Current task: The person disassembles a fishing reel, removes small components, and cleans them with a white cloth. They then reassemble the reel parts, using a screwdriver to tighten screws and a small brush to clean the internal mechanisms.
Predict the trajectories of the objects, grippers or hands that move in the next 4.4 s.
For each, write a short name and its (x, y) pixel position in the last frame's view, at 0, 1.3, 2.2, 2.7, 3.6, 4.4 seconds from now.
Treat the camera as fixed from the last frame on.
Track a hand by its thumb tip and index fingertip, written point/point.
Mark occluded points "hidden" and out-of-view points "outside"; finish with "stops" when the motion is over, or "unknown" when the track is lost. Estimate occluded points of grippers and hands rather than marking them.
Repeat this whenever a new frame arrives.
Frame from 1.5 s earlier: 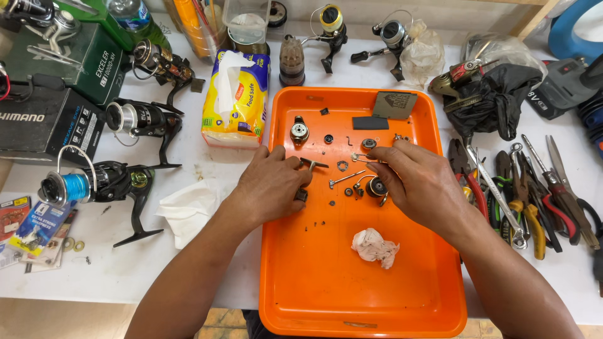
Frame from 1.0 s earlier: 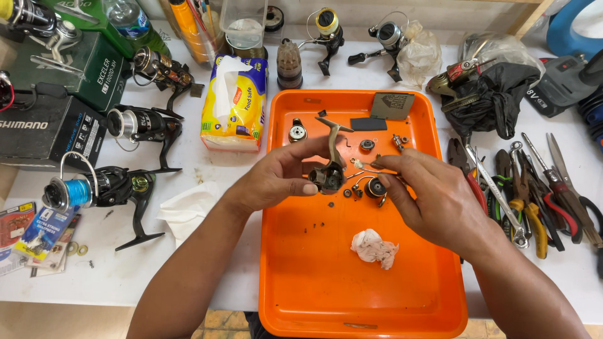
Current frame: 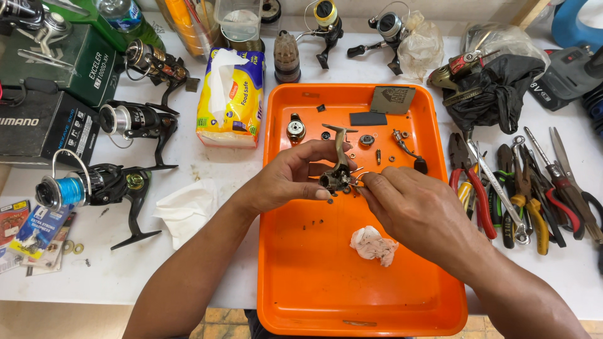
metal fishing reel body: (339, 169) (336, 172) (338, 172) (339, 173) (337, 171) (347, 185)
metal tweezers: (358, 184) (362, 185) (369, 185) (366, 185) (375, 180) (360, 191)
left hand: (329, 196)/(344, 147) (329, 201)/(346, 149) (334, 201)/(345, 152) (334, 202)/(349, 149) (325, 198)/(344, 142) (333, 214)/(354, 169)
right hand: (367, 187)/(368, 182) (371, 182)/(353, 189) (364, 185)/(354, 189) (370, 187)/(359, 184) (376, 183)/(367, 183) (370, 187)/(365, 201)

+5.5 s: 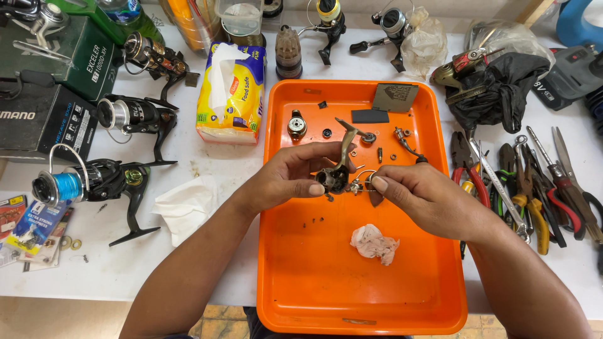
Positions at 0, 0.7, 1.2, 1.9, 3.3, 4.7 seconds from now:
metal tweezers: (366, 186) (373, 176) (363, 183) (368, 187) (370, 181) (357, 191)
left hand: (322, 192)/(346, 147) (322, 192)/(345, 146) (330, 196)/(349, 152) (315, 201)/(348, 154) (318, 191)/(338, 142) (338, 206)/(351, 155)
right hand: (376, 176)/(373, 205) (372, 184)/(369, 178) (363, 189)/(365, 184) (379, 194)/(374, 189) (375, 185)/(366, 184) (364, 195)/(353, 186)

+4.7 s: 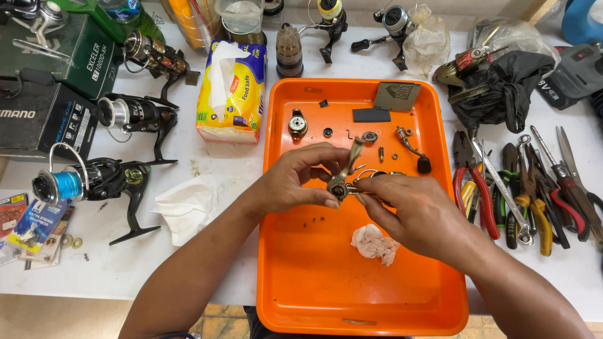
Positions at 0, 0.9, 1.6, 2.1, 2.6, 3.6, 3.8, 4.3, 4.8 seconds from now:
metal fishing reel body: (343, 176) (340, 168) (344, 168) (344, 167) (337, 159) (337, 167) (339, 166) (341, 169) (340, 176)
metal tweezers: (358, 191) (367, 169) (365, 184) (369, 182) (374, 175) (366, 180) (358, 188) (359, 183) (364, 184)
left hand: (339, 206)/(352, 155) (338, 203)/(343, 144) (337, 198)/(346, 147) (340, 198)/(343, 145) (333, 185)/(336, 136) (321, 187)/(342, 140) (326, 192)/(344, 139) (329, 201)/(344, 146) (326, 193)/(353, 149)
right hand: (365, 195)/(354, 186) (377, 176)/(372, 168) (370, 191)/(365, 183) (374, 184)/(361, 186) (380, 175)/(367, 177) (376, 181)/(361, 183) (371, 189)/(359, 202) (371, 183)/(358, 195) (373, 191)/(364, 179)

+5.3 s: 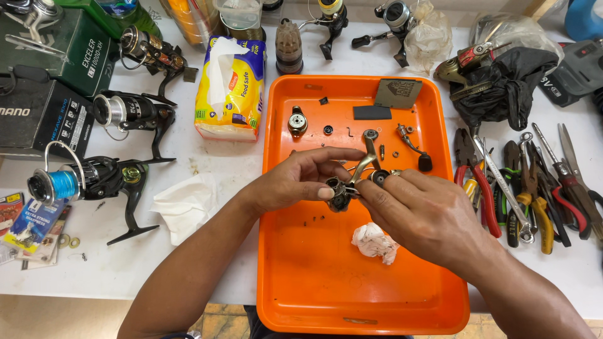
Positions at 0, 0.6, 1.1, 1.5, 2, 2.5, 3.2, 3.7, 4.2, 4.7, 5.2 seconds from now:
metal fishing reel body: (348, 183) (344, 185) (344, 181) (345, 184) (347, 191) (340, 182) (339, 177) (341, 177) (342, 171) (339, 169) (344, 173)
metal tweezers: (352, 191) (345, 190) (343, 189) (345, 195) (351, 201) (372, 190) (367, 188) (356, 195) (354, 187) (370, 175) (365, 186)
left hand: (331, 192)/(362, 153) (329, 184)/(355, 146) (327, 180)/(353, 137) (332, 188)/(356, 143) (333, 201)/(362, 152) (318, 190)/(352, 139) (320, 189)/(351, 137) (323, 194)/(351, 139) (328, 190)/(349, 129) (323, 188)/(347, 129) (332, 195)/(353, 136)
right hand: (371, 194)/(362, 184) (370, 197)/(353, 183) (368, 193)/(353, 184) (364, 193)/(349, 185) (362, 198)/(343, 195) (388, 194)/(376, 181) (377, 196)/(373, 185) (363, 201)/(362, 191) (364, 194)/(362, 182) (381, 183)/(382, 173) (373, 194)/(371, 182)

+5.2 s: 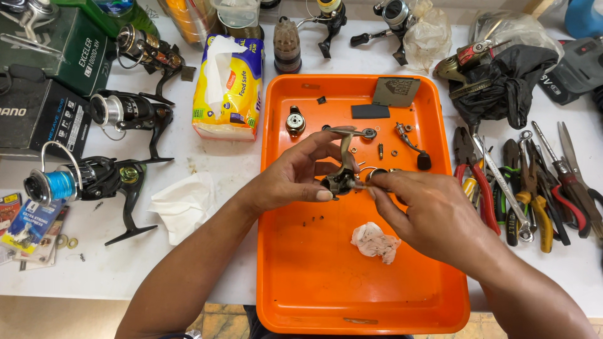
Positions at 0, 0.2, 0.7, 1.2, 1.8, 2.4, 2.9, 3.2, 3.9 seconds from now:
metal fishing reel body: (342, 172) (341, 172) (346, 179) (348, 177) (354, 183) (340, 163) (348, 175) (352, 205) (363, 223)
metal tweezers: (364, 186) (369, 186) (375, 183) (379, 182) (388, 186) (386, 181) (411, 136) (468, 68) (429, 22)
left hand: (330, 194)/(352, 134) (328, 193)/(350, 135) (341, 210)/(359, 138) (337, 204)/(356, 138) (349, 207)/(368, 171) (324, 186)/(342, 132) (333, 186)/(350, 164) (343, 211)/(358, 198) (348, 220)/(362, 205)
right hand: (372, 193)/(370, 181) (378, 192)/(374, 181) (381, 182)/(373, 188) (381, 182)/(377, 198) (378, 189)/(379, 189) (384, 183)/(376, 191) (419, 139)/(410, 143) (478, 72)/(461, 87) (436, 22)/(425, 36)

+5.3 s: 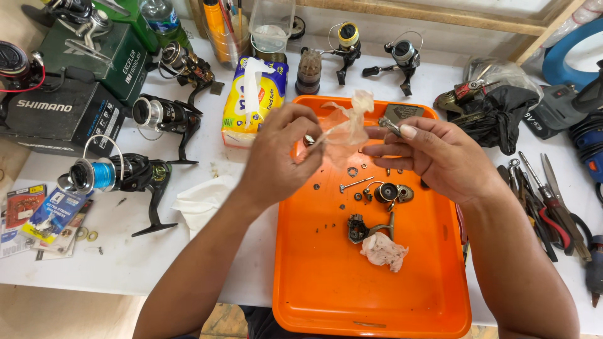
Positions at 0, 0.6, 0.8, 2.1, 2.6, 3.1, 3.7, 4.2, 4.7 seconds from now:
metal tweezers: (394, 128) (277, 163) (258, 165) (277, 153) (401, 172) (432, 198) (410, 205) (405, 217) (385, 211)
crumpled stained tissue: (383, 251) (383, 251) (383, 251) (383, 251) (383, 251) (386, 216) (362, 213) stops
stained clear plastic bag: (343, 130) (255, 163) (248, 172) (242, 179) (245, 173) stops
left hand: (322, 145)/(318, 142) (254, 186)/(251, 193) (242, 190)/(240, 196) (233, 175)/(229, 167) (362, 243)/(360, 225) (371, 217)/(377, 205) (370, 218)/(380, 199) (379, 222)/(375, 211) (373, 214)/(374, 213)
right hand: (404, 129)/(391, 139) (286, 161)/(284, 160) (268, 166)/(273, 164) (284, 156)/(284, 148) (412, 181)/(404, 171) (417, 219)/(408, 207) (392, 212)/(391, 208) (387, 212)/(382, 203) (391, 204)/(383, 216)

